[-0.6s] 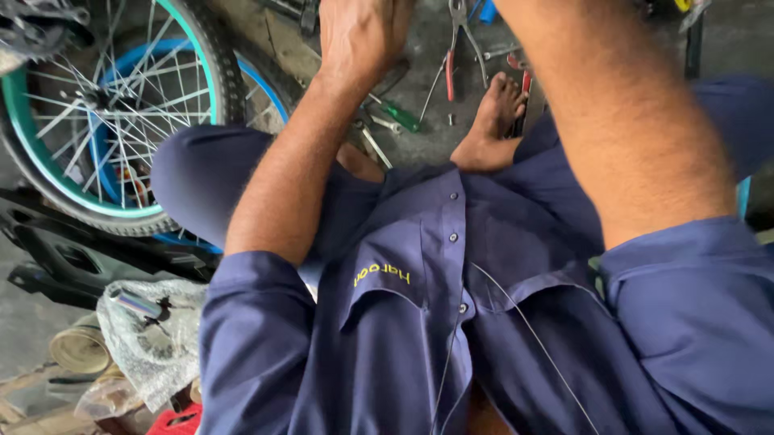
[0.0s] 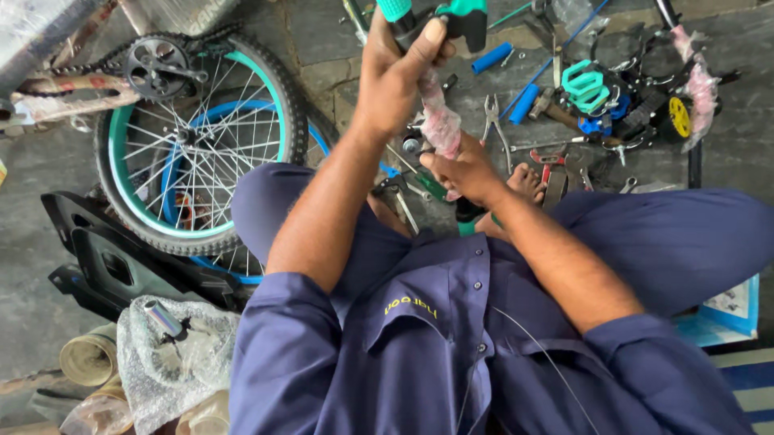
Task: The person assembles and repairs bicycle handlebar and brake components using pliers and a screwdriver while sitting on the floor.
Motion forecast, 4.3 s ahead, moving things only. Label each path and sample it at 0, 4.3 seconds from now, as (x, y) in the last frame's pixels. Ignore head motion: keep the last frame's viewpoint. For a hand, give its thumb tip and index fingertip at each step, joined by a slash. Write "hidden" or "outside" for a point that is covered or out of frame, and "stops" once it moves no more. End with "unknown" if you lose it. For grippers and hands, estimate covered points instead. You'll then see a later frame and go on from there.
handlebar with teal grips and brake levers: (438, 118) (413, 108)
left hand: (436, 22)/(426, 5) (396, 91)/(382, 95)
right hand: (426, 158)/(430, 140) (492, 170)/(487, 165)

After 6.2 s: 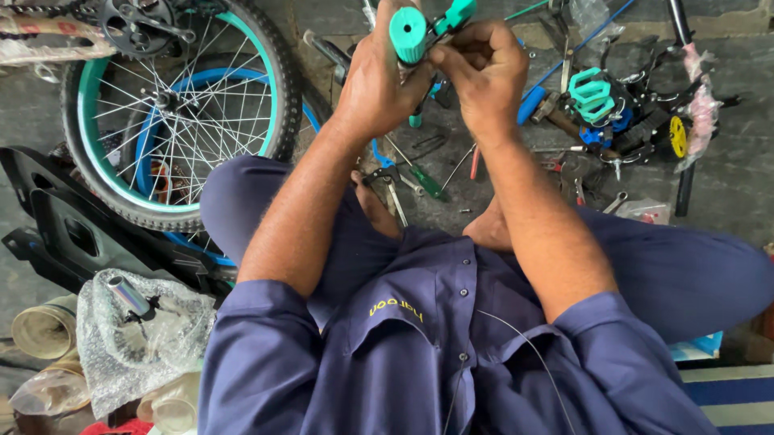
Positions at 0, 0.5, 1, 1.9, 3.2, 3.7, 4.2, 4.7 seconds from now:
handlebar with teal grips and brake levers: (417, 75) (420, 97) (423, 119) (433, 143) (433, 147) (431, 133) (437, 88) (431, 88)
right hand: (442, 46)/(460, 42) (517, 166)/(518, 160) (501, 169)/(502, 169) (478, 177)/(473, 160) (475, 183)/(474, 169) (496, 172)/(489, 155) unknown

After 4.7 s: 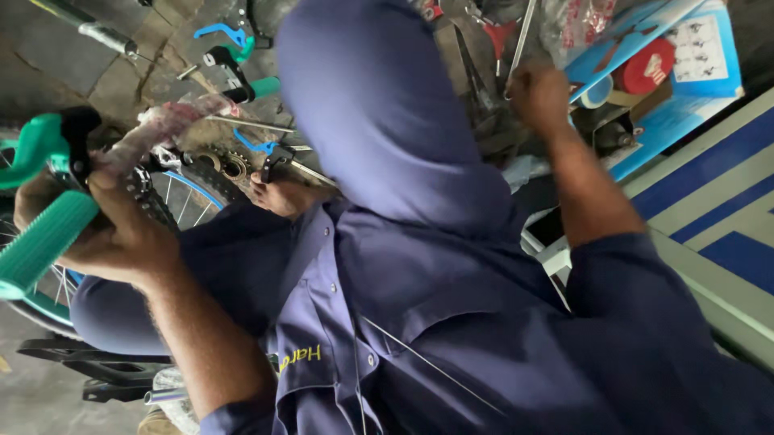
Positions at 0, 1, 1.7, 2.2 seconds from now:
handlebar with teal grips and brake levers: (151, 130) (124, 195) (92, 216) (100, 211)
red Y-shaped hex wrench: (497, 34) hidden (137, 224) (160, 216)
left hand: (94, 173)/(46, 176) (110, 193)/(53, 201) (92, 196)/(17, 208) (86, 193)/(13, 204)
right hand: (516, 77)/(520, 76) outside (167, 211)/(143, 173) (196, 191)/(163, 171)

